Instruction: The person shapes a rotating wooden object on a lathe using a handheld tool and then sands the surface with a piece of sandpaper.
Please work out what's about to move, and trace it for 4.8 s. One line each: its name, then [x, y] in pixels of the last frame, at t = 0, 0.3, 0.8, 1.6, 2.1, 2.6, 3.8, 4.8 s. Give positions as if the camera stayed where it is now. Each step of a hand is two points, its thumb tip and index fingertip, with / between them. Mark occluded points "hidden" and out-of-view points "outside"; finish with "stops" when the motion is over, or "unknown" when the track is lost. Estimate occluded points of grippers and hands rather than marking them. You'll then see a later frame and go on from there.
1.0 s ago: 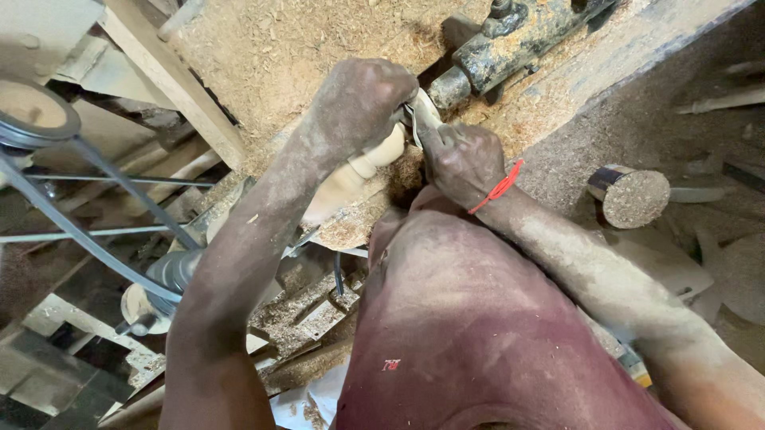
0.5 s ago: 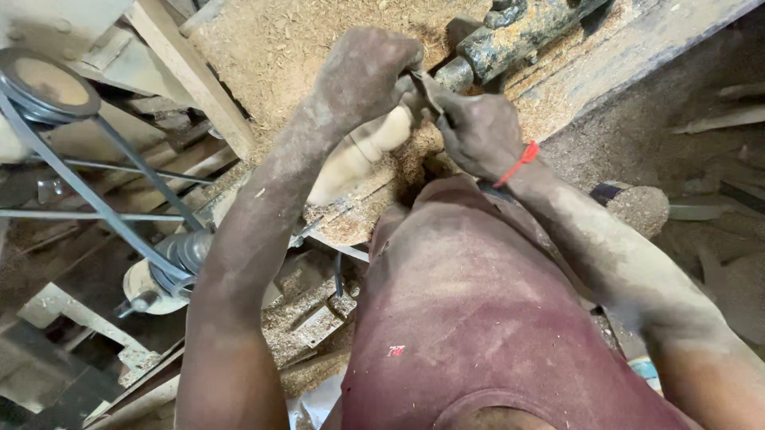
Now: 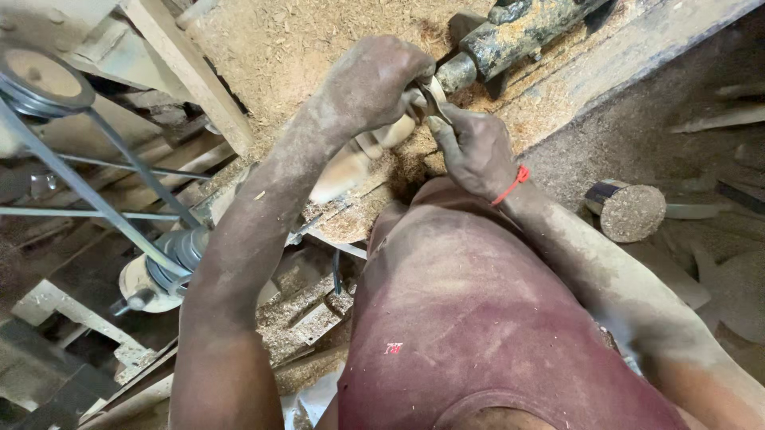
folded piece of sandpaper: [432, 100] [425, 115] [440, 104] [471, 101] [469, 115] [450, 103] [428, 107] [422, 111]
left hand: [416, 93]/[414, 85] [410, 100]/[412, 94] [429, 93]/[414, 84] [459, 86]/[435, 102] [467, 100]/[459, 98] [438, 101]/[441, 80] [416, 105]/[420, 90] [404, 102]/[416, 95]
right hand: [430, 120]/[423, 107] [429, 133]/[423, 112] [456, 113]/[439, 124] [488, 119]/[480, 123] [500, 120]/[502, 118] [466, 127]/[452, 97] [439, 144]/[427, 100] [437, 163]/[423, 112]

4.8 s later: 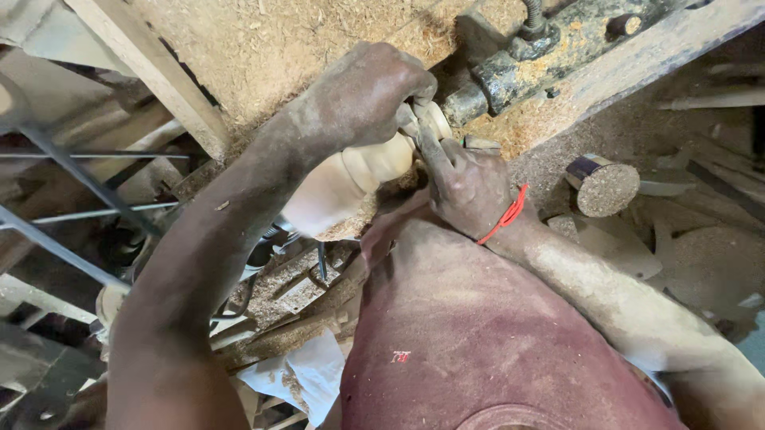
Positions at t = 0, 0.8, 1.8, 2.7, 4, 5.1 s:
folded piece of sandpaper: [422, 121] [425, 122] [419, 132] [408, 135] [403, 121] [423, 110]
left hand: [402, 109]/[415, 102] [409, 115]/[414, 101] [411, 113]/[408, 112] [397, 111]/[396, 117] [393, 110]/[392, 105] [413, 98]/[400, 79]
right hand: [435, 177]/[423, 123] [436, 164]/[430, 119] [424, 190]/[416, 135] [423, 171]/[408, 148] [417, 151]/[411, 125] [441, 132]/[420, 115]

